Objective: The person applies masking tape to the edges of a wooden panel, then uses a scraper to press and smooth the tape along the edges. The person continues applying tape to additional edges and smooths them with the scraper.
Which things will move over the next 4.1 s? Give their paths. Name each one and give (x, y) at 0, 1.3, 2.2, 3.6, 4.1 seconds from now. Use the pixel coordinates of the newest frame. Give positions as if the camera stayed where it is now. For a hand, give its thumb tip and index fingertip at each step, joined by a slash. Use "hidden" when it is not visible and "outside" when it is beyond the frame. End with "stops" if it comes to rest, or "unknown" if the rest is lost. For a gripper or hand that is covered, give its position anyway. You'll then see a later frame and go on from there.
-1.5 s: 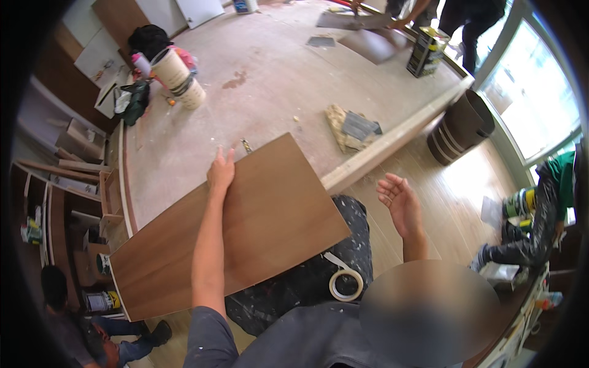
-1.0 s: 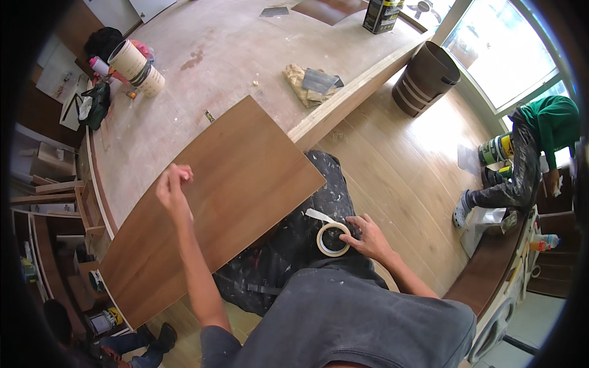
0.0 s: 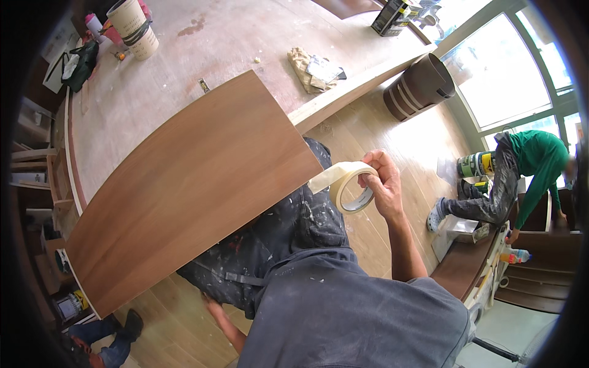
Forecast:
roll of cream masking tape: (353, 188) (310, 175) (336, 201) hidden hidden
left hand: (203, 291)/(205, 286) (216, 154)/(259, 154) (253, 69)/(252, 74) (246, 74)/(242, 74) (246, 74)/(242, 74)
right hand: (367, 176)/(364, 162) (310, 183)/(310, 154) (326, 196)/(334, 165) (315, 193)/(315, 171) (313, 192)/(316, 170)

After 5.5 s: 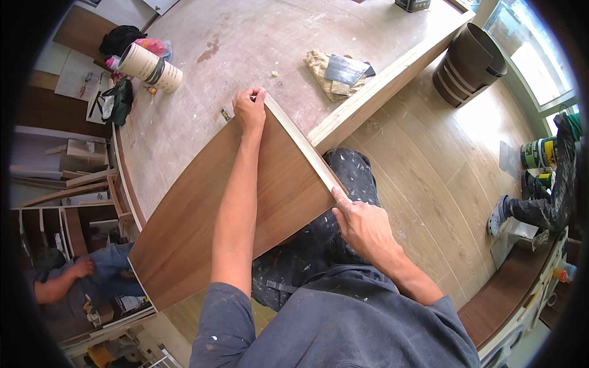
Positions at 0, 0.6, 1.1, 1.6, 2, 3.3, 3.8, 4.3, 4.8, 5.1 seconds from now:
left hand: (263, 91)/(260, 91) (263, 91)/(260, 91) (262, 90)/(260, 91) (262, 90)/(260, 92) (262, 90)/(260, 92) (262, 89)/(260, 91) (262, 89)/(260, 91) (262, 89)/(261, 91) (262, 90)/(248, 85) (261, 90)/(235, 77)

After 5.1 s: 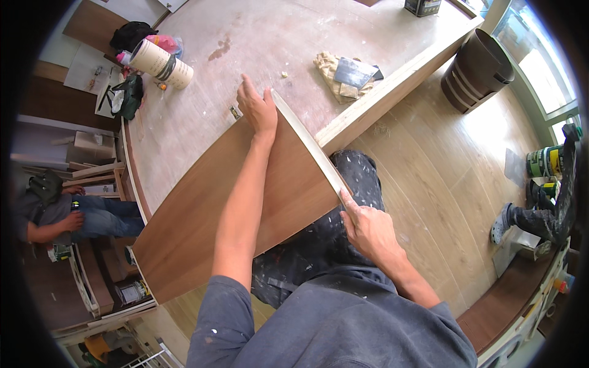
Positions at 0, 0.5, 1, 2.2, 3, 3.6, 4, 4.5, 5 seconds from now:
left hand: (270, 90)/(246, 76) (295, 113)/(277, 91) (290, 125)/(284, 105) (305, 123)/(282, 98) unknown
right hand: (345, 216)/(347, 191) (345, 214)/(347, 190) (345, 215)/(347, 191) (347, 216)/(349, 192) (348, 217)/(350, 191) (348, 216)/(350, 190) (347, 217)/(349, 190) (357, 229)/(355, 202) (358, 230)/(356, 205)

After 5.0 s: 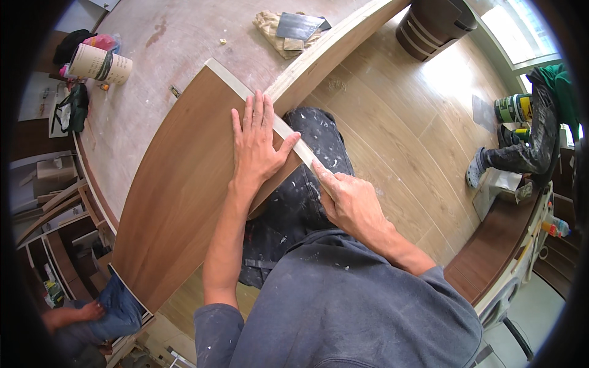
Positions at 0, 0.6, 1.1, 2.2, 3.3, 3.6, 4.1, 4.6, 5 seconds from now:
roll of cream masking tape: hidden hidden hidden (328, 147) (328, 147) (328, 147) (328, 147) (338, 153) (341, 177)
flat dark metal scraper: (298, 26) (298, 26) (298, 26) (291, 30) (329, 96) (355, 184) (271, 147) (280, 136) (287, 135)
right hand: (326, 190)/(318, 163) (329, 192)/(320, 164) (320, 185)/(320, 156) (295, 48)/(301, 22) (342, 92)/(327, 87) (364, 181)/(356, 172) (328, 126)/(324, 118) (343, 146)/(330, 128) (317, 169)/(317, 153)

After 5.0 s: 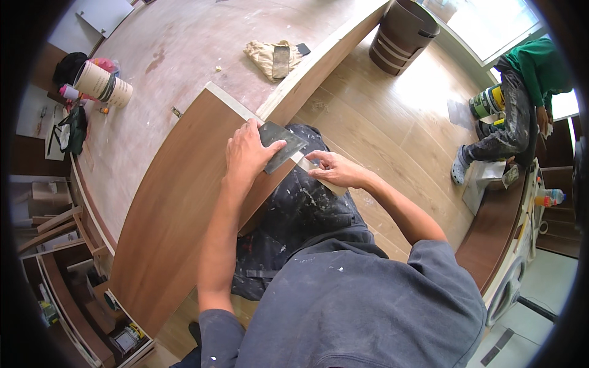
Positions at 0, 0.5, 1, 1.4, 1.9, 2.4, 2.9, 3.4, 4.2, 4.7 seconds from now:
left hand: (282, 143)/(257, 127) (285, 145)/(268, 125) (297, 148)/(274, 129) stops
right hand: (309, 174)/(307, 163) (309, 172)/(308, 165) (303, 164)/(309, 168) (304, 161)/(308, 167) (306, 161)/(309, 166) (306, 161)/(309, 167) (305, 161)/(309, 166) (304, 160)/(310, 167) (307, 159)/(313, 163) (305, 164)/(312, 167)

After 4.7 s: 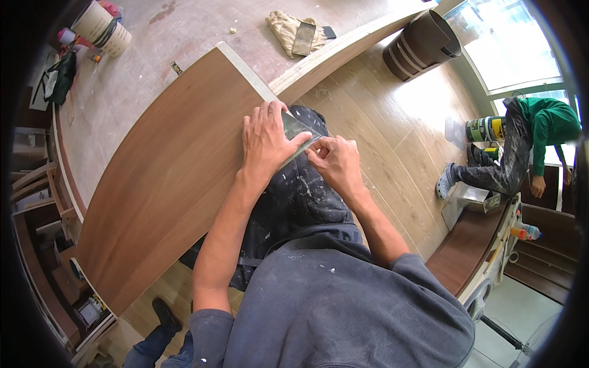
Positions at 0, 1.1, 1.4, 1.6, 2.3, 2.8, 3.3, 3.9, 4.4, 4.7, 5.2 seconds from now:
flat dark metal scraper: (295, 134) (235, 124) (227, 129) (228, 128) (229, 127) stops
left hand: (306, 134)/(283, 110) (229, 94)/(216, 97) (220, 102)/(208, 106) stops
right hand: (310, 152)/(316, 156) (319, 235)/(300, 222) (319, 237)/(306, 208) (328, 193)/(323, 174) (318, 139)/(317, 136) stops

